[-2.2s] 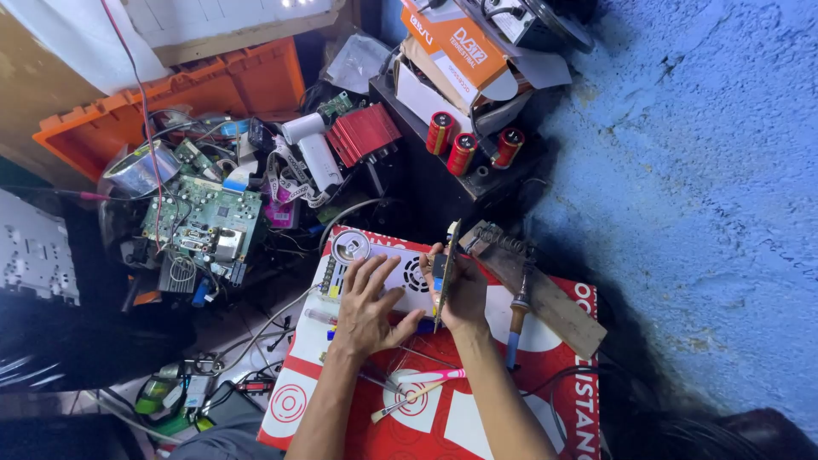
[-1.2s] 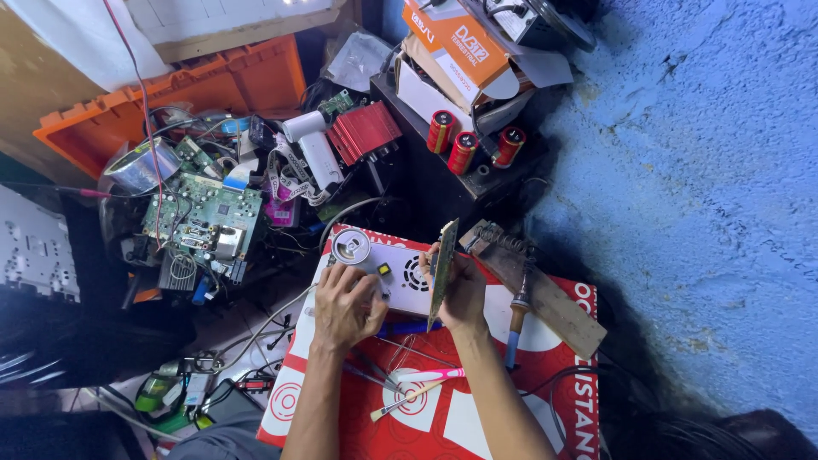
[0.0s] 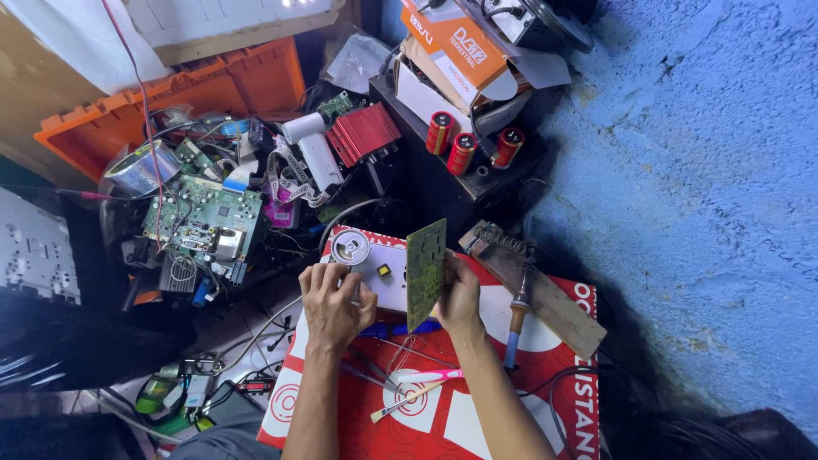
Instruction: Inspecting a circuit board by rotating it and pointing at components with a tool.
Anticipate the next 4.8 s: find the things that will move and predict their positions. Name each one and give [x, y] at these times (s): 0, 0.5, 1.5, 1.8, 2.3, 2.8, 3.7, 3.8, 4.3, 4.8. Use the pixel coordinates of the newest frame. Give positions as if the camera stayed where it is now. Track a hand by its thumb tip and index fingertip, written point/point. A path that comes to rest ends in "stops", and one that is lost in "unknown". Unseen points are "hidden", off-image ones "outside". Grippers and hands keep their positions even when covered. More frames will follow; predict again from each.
green and tan circuit board: [426, 272] [411, 266] [388, 265] [387, 264] [386, 264] [385, 263] [385, 260] stops
left hand: [360, 287]/[360, 285] [360, 288]/[361, 277] [358, 278]/[354, 297] [352, 276]/[352, 295] [345, 278]/[351, 298] [342, 284]/[353, 293] [349, 286]/[358, 285] [350, 286]/[358, 285] stops
right hand: [443, 251]/[435, 248] [439, 250]/[434, 247] [416, 271]/[422, 259] [417, 272]/[423, 260] [423, 270]/[424, 259] [423, 269]/[423, 256] [425, 268]/[422, 245] stops

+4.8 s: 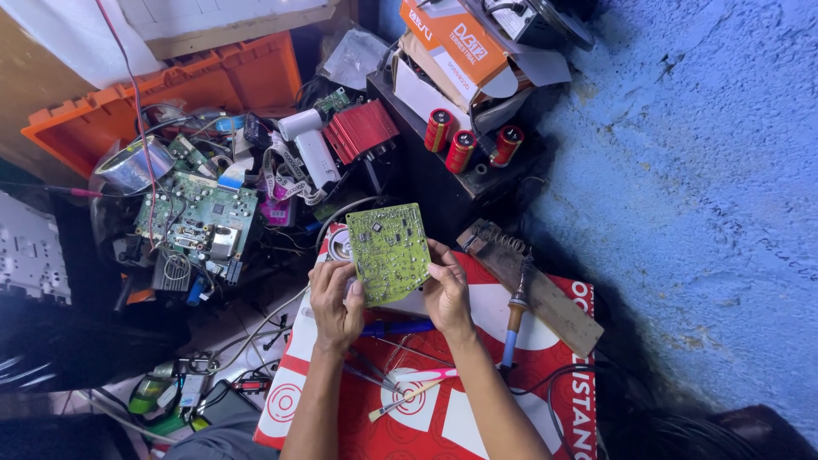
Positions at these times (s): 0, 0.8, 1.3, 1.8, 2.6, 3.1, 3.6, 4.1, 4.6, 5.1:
green and tan circuit board: [389, 253] [400, 288] [402, 284] [408, 272] [410, 275] [426, 264] [434, 260] stops
metal tweezers: [372, 365] [372, 365] [372, 365] [372, 365] [372, 365] [372, 365] [372, 365] [372, 365] [371, 366] [360, 229]
left hand: [355, 282]/[362, 271] [369, 290]/[368, 279] [366, 280]/[368, 277] [371, 280]/[378, 278] [377, 279]/[378, 278] [388, 286]/[378, 273] [328, 312]/[329, 309] [359, 359]/[363, 349] [368, 362]/[371, 365] [350, 246]/[363, 238]
right hand: [427, 266]/[425, 240] [435, 258]/[436, 272] [438, 254]/[427, 238] [482, 283]/[428, 225] [466, 288]/[436, 221] [478, 268]/[448, 229] [487, 259]/[449, 223] [488, 264]/[436, 226] [490, 264]/[438, 225] [492, 259]/[452, 215]

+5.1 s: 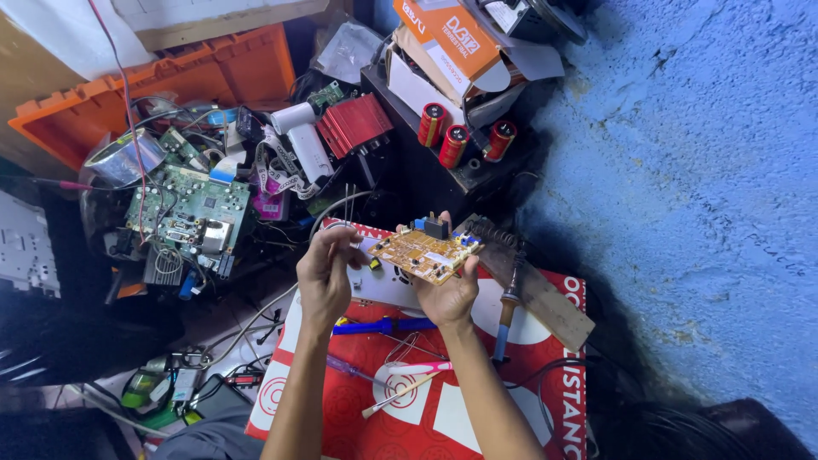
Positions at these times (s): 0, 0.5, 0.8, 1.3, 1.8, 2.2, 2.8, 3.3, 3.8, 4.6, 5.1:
metal tweezers: [349, 224] [344, 251] [343, 259] [324, 244] [329, 252] [345, 272] [363, 276] [375, 274] [381, 271] stops
left hand: [340, 241]/[354, 233] [368, 278]/[356, 248] [367, 271]/[354, 249] [355, 268]/[340, 245] [391, 287]/[327, 241] [365, 263]/[350, 255] [378, 273]/[373, 261] [397, 278]/[384, 262] stops
right hand: [483, 255]/[444, 210] [476, 257]/[452, 215] [480, 256]/[450, 213] [478, 257]/[451, 217] [477, 258]/[446, 224] [479, 256]/[445, 218] [469, 263]/[436, 217] [466, 270]/[435, 215] [459, 280]/[440, 214] [450, 271]/[439, 213] [446, 267]/[439, 212]

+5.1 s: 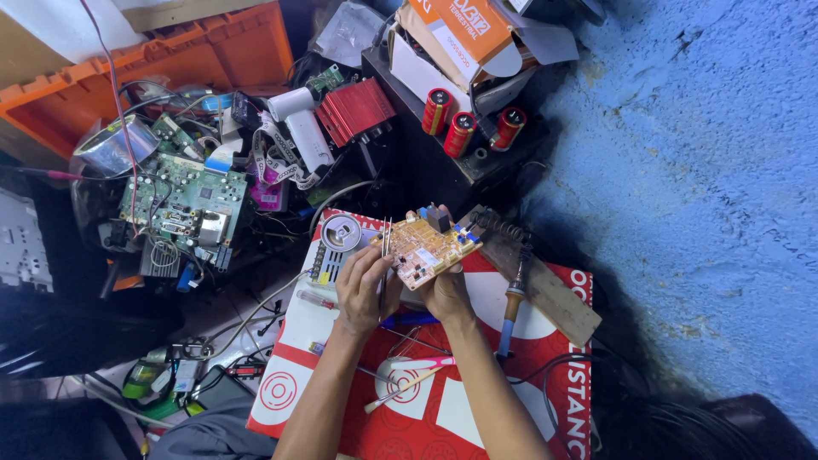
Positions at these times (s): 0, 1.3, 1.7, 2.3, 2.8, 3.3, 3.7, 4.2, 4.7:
green and tan circuit board: [427, 247] [401, 234] [405, 234] [397, 232] [394, 227] stops
metal tweezers: [385, 262] [358, 276] [341, 278] [337, 266] [336, 264] [329, 258] stops
left hand: [401, 268]/[391, 257] [371, 252]/[369, 249] [352, 250]/[346, 237] [344, 240]/[338, 230] [341, 240]/[336, 230] [338, 238]/[328, 227] stops
right hand: [453, 263]/[445, 204] [420, 245]/[435, 222] [435, 245]/[441, 226] [428, 249]/[448, 210] [421, 254]/[427, 225] [421, 254]/[423, 226] [432, 252]/[424, 228] stops

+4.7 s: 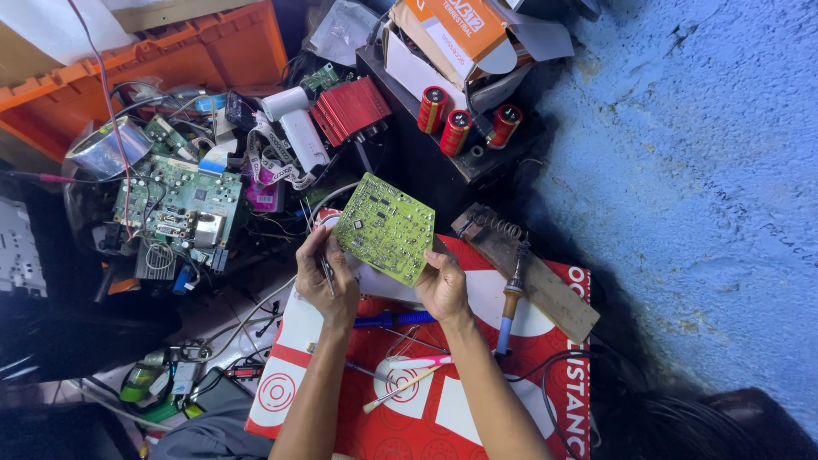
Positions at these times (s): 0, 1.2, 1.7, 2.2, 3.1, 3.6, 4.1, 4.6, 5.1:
green and tan circuit board: [385, 229] [394, 216] [398, 218] [399, 218] [402, 215] [401, 215] [401, 215] [400, 217] [405, 224]
metal tweezers: [322, 257] [344, 264] [354, 255] stops
left hand: [330, 238]/[320, 228] [360, 247]/[346, 229] [374, 249]/[362, 235] [369, 244]/[361, 227] [368, 245]/[360, 229] [373, 246]/[359, 228] [376, 246]/[361, 225] [376, 247]/[367, 235] [374, 247]/[367, 237]
right hand: [424, 254]/[417, 232] [407, 255]/[420, 223] [405, 261]/[420, 229] [406, 262]/[418, 235] [407, 256]/[426, 225] [407, 256]/[424, 225] [403, 253]/[416, 222] [399, 254]/[410, 223] [412, 256]/[415, 241]

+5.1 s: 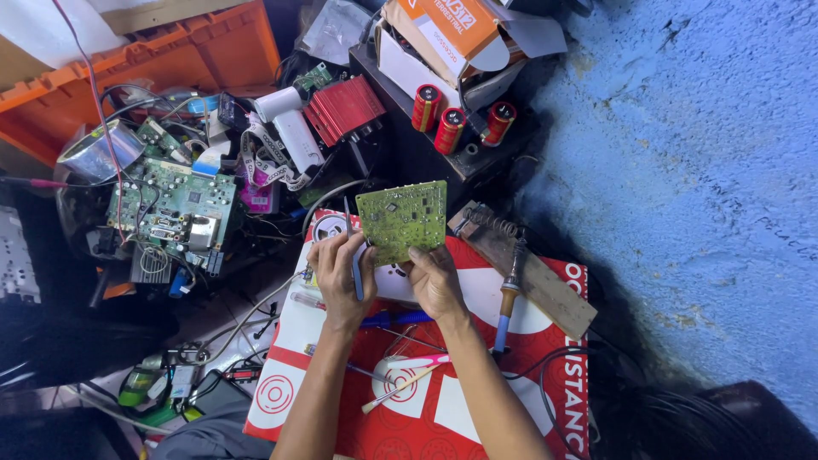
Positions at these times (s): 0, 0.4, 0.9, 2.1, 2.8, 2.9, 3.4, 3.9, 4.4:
green and tan circuit board: [401, 222] [412, 240] [412, 261] [426, 252] [424, 250] [425, 250] [427, 248] stops
metal tweezers: [353, 249] [351, 251] [353, 255] [376, 267] [383, 270] [385, 270] [390, 271] [398, 271] [384, 266]
left hand: [371, 246]/[363, 235] [367, 250]/[367, 243] [368, 254]/[371, 249] [391, 272]/[398, 269] [393, 287]/[403, 272] [394, 284]/[402, 272] [399, 284]/[406, 276] [407, 291]/[413, 280] [395, 267]/[402, 263]
right hand: [409, 254]/[413, 239] [405, 250]/[423, 210] [415, 253]/[431, 210] [411, 246]/[420, 210] [405, 254]/[405, 218] [406, 256]/[407, 218] [392, 254]/[408, 224] [447, 251]/[425, 213] [485, 253]/[446, 213]

